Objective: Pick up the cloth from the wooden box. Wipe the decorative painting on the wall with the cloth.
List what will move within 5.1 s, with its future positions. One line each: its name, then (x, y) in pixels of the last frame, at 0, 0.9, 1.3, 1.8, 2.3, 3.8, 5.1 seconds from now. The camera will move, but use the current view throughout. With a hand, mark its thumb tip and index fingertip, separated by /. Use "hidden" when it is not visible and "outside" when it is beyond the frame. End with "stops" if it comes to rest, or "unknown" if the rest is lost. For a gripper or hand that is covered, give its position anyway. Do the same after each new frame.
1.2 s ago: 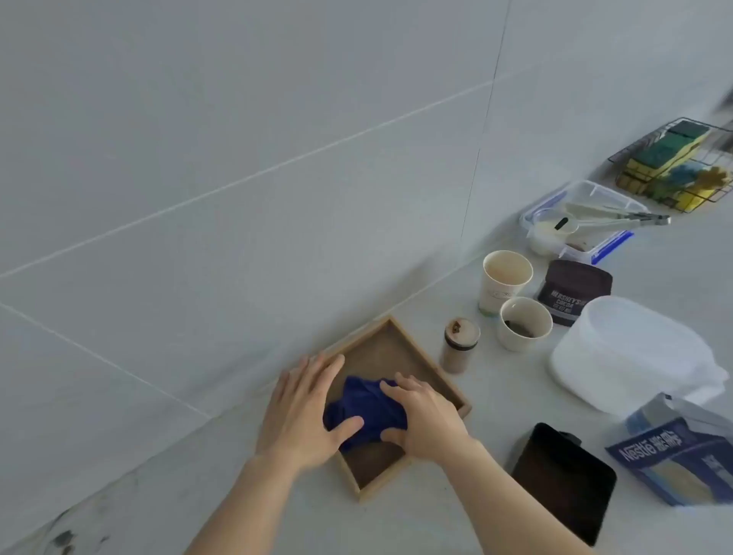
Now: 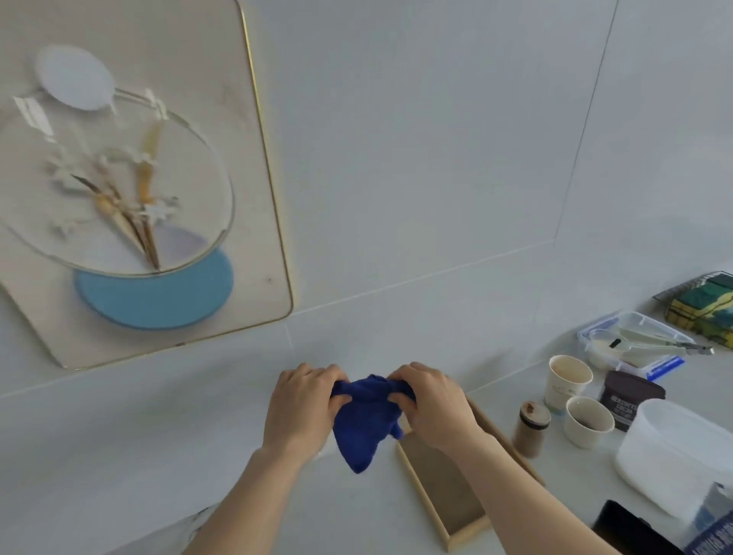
dark blue cloth: (366, 414) (212, 397) (254, 184) (246, 234) (279, 314) (219, 99) (94, 141)
left hand: (346, 386)/(346, 386) (209, 334)/(215, 306) (190, 249)/(181, 196) (177, 230)/(176, 184) (175, 232)/(174, 182) (197, 232)/(177, 184) outside
right hand: (397, 389)/(387, 382) (209, 314)/(202, 320) (244, 186)/(253, 146) (233, 251)/(227, 216) (283, 315)/(260, 310) (213, 122)/(194, 89) (49, 55)/outside

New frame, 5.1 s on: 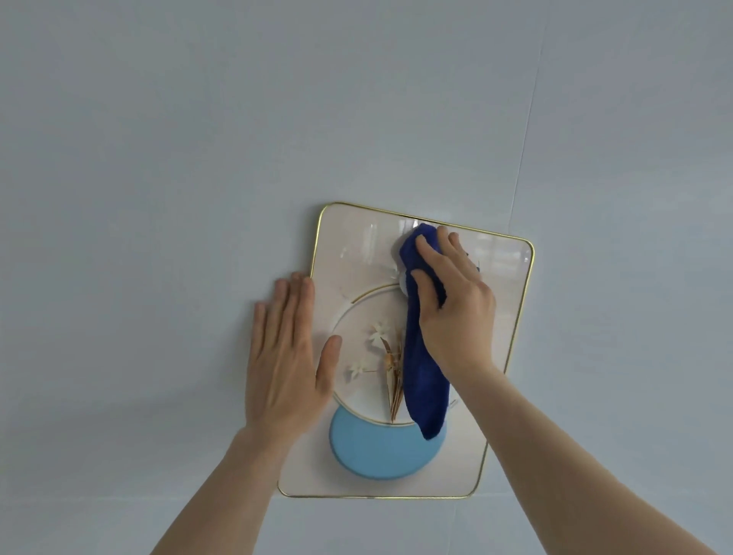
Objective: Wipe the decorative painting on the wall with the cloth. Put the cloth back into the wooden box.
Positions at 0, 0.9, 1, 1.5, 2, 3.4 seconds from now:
dark blue cloth: (425, 326) (364, 306) (365, 307) (385, 346) (399, 388) outside
left hand: (329, 335)/(301, 282) (323, 336)/(305, 290) (324, 336)/(305, 291) (324, 336)/(305, 289) (320, 335)/(306, 290) (494, 539)/(492, 544)
right hand: (424, 271)/(422, 238) (348, 322)/(331, 292) (347, 321)/(330, 293) (370, 359)/(349, 343) (408, 398)/(367, 382) outside

